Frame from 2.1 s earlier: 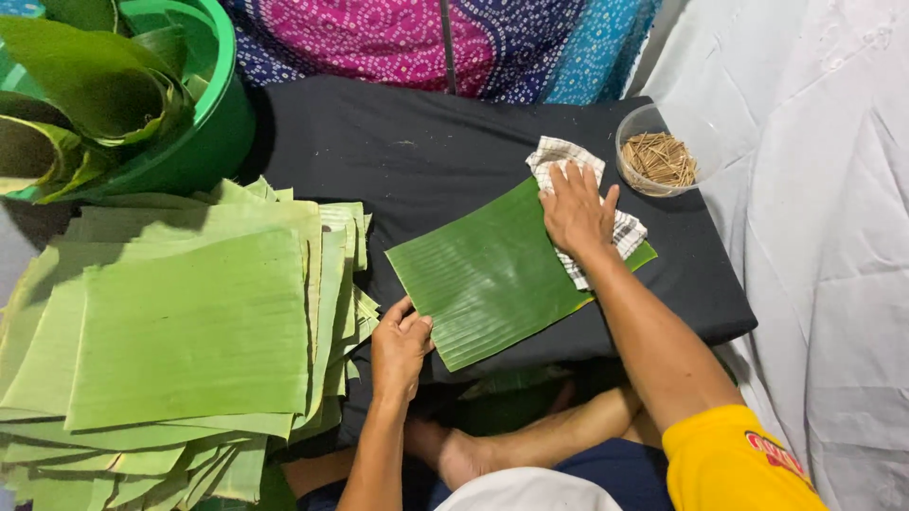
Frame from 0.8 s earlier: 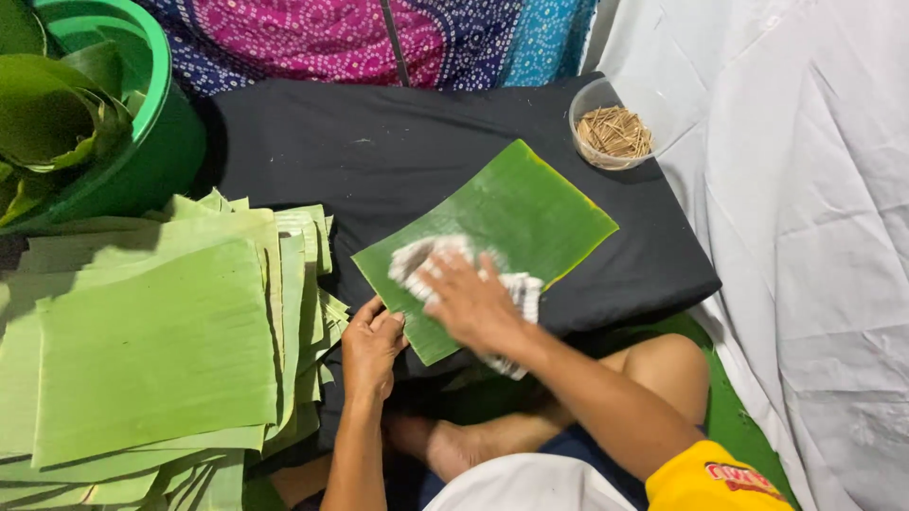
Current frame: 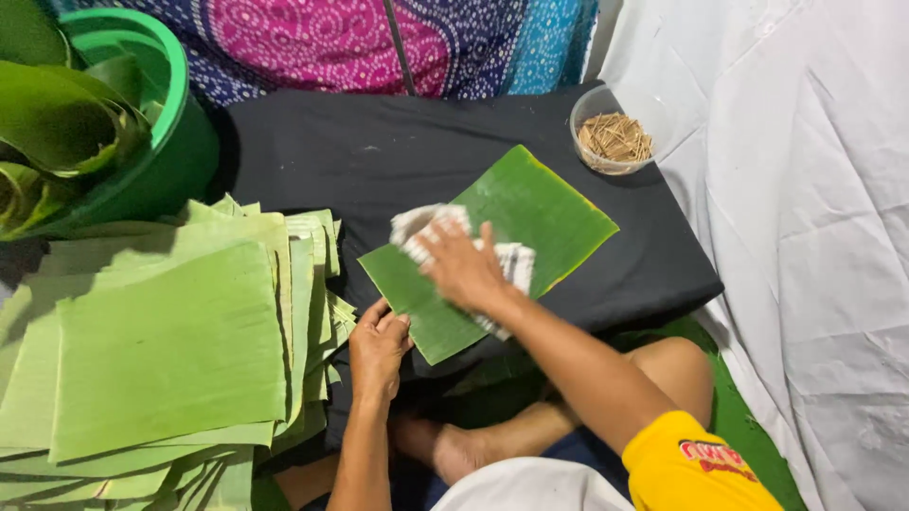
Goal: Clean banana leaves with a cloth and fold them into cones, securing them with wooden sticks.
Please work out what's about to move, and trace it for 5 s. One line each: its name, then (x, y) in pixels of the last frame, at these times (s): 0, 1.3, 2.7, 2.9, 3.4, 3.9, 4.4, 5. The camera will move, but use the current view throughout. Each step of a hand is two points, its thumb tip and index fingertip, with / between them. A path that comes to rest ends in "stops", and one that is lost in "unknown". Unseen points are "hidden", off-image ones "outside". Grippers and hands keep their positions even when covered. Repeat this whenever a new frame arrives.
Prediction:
white checkered cloth: (466, 264) (606, 226) (619, 226) stops
banana leaf sheet: (504, 238) (482, 247) (494, 258) (493, 260) (485, 258) (492, 262) (493, 265) (479, 272)
left hand: (405, 317)/(399, 296) (388, 287)/(384, 272) (489, 284)/(465, 247) (489, 267)/(475, 239) (465, 213)/(450, 183) (482, 229)/(498, 212) (472, 221)/(480, 209) (460, 240)/(470, 223)
right hand: (424, 268)/(419, 234) (592, 241)/(604, 197) (579, 251)/(572, 224) (588, 262)/(560, 232) (583, 275)/(547, 254) (588, 264)/(559, 239) (584, 250)/(572, 230) (577, 272)/(563, 262)

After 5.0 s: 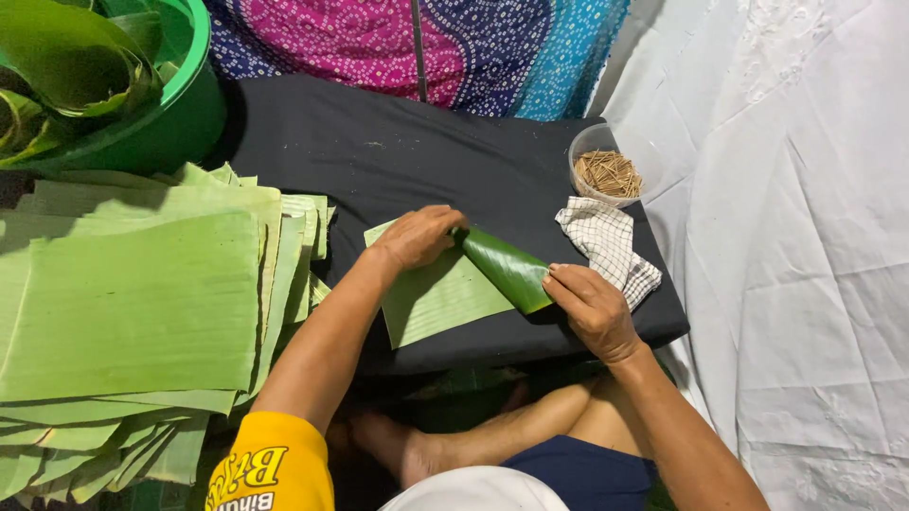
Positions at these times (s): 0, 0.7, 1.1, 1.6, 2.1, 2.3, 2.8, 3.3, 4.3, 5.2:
banana leaf sheet: (466, 277) (465, 280) (460, 282) (454, 284) (474, 226) (475, 253) (494, 241) (490, 243) (472, 209) (475, 225)
left hand: (450, 245)/(462, 229) (456, 252)/(476, 227) (449, 259)/(470, 231) (441, 256)/(448, 241) (445, 211)/(436, 201) (447, 239)/(433, 222) (471, 270)/(455, 248) (475, 264)/(462, 235) (477, 271)/(451, 237) (446, 243)/(405, 200)
right hand: (561, 289)/(549, 277) (559, 296)/(545, 284) (554, 297)/(541, 283) (586, 292)/(562, 264) (520, 285)/(526, 250) (514, 284)/(512, 249) (542, 235)/(519, 241) (515, 251)/(498, 245) (471, 274)/(481, 229) (490, 285)/(497, 251)

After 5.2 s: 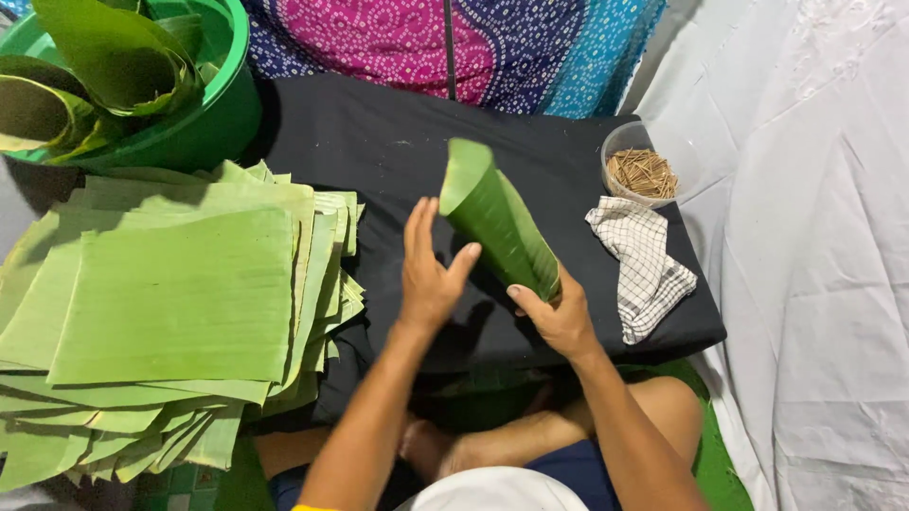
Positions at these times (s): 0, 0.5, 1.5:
banana leaf sheet: (500, 227) (479, 260) (496, 281)
left hand: (471, 244)/(431, 201) (484, 263)/(481, 254) (484, 258)/(490, 260)
right hand: (514, 287)/(523, 253) (535, 287)/(521, 249) (516, 284)/(501, 248)

